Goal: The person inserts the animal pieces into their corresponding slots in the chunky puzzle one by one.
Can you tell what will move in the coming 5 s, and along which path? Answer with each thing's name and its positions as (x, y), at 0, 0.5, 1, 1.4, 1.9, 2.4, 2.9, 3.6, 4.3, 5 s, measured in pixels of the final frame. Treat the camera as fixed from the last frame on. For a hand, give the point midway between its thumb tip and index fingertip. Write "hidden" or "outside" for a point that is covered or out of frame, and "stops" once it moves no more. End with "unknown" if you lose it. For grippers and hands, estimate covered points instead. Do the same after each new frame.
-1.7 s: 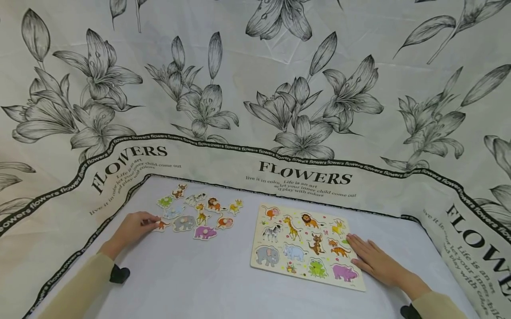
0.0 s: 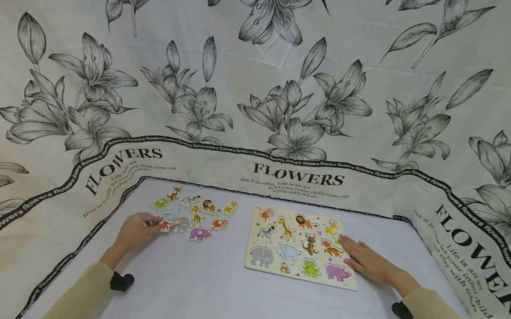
orange fox puzzle piece: (164, 225) (181, 225) (204, 226) (223, 228) (243, 231) (263, 237) (279, 241) (293, 243) (305, 245) (319, 244)
left hand: (171, 223) (188, 223) (210, 224) (230, 226) (251, 228) (270, 234) (285, 237) (300, 240) (311, 242) (325, 240)

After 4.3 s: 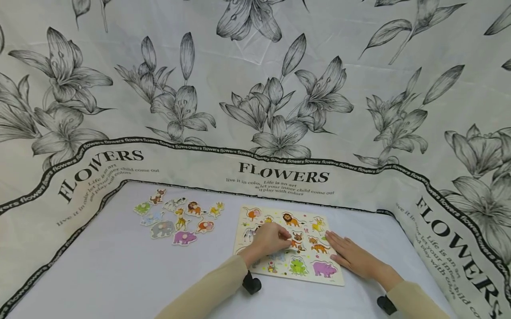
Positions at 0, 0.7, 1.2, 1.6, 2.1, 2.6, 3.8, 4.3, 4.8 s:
orange fox puzzle piece: (292, 243) (306, 241) (313, 244) (318, 245) (321, 247) (322, 248) (323, 249) (319, 247) (319, 247)
left hand: (298, 240) (312, 237) (318, 239) (323, 240) (327, 241) (328, 243) (329, 244) (323, 245) (315, 242)

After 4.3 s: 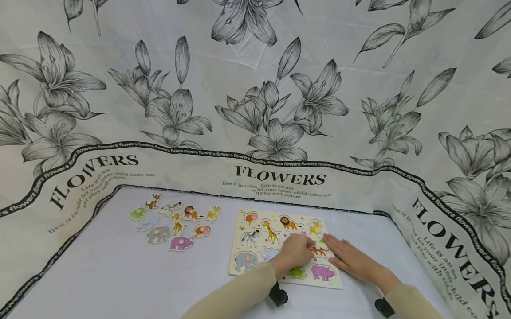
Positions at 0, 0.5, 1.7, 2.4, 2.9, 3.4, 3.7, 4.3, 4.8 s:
left hand: (321, 247) (312, 245) (265, 232) (234, 233) (216, 231) (198, 234) (194, 236) stops

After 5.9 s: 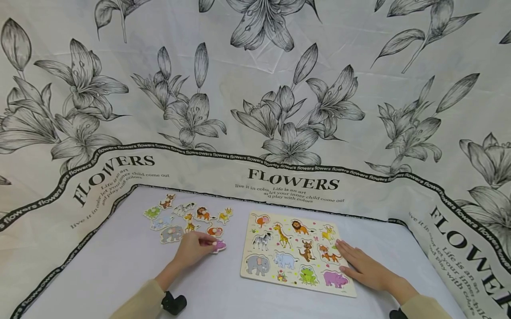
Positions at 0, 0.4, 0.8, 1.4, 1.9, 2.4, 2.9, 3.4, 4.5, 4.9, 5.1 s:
purple hippo puzzle piece: (216, 245) (232, 245) (248, 247) (272, 252) (292, 259) (306, 266) (317, 273) (330, 279) (337, 279) stops
left hand: (226, 242) (240, 243) (257, 245) (281, 249) (299, 257) (312, 262) (322, 269) (335, 275) (345, 276) stops

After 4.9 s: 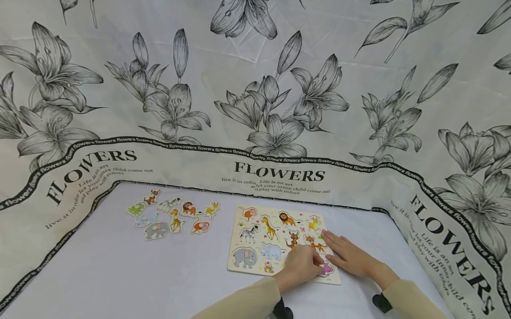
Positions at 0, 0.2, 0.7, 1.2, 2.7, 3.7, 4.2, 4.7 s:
left hand: (331, 265) (331, 265) (331, 265) (330, 264) (294, 244) (247, 218) (232, 215) (223, 209)

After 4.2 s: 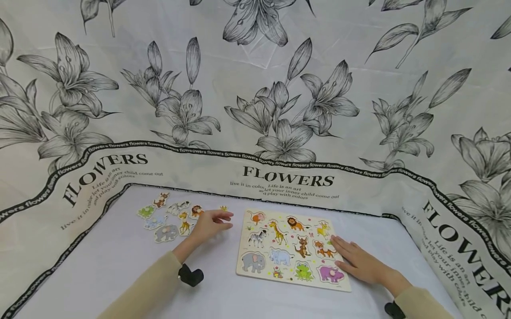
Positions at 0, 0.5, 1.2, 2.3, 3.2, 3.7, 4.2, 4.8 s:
left hand: (241, 219) (231, 212) (231, 206) (232, 210) (230, 212) (231, 213) (229, 212) (234, 211)

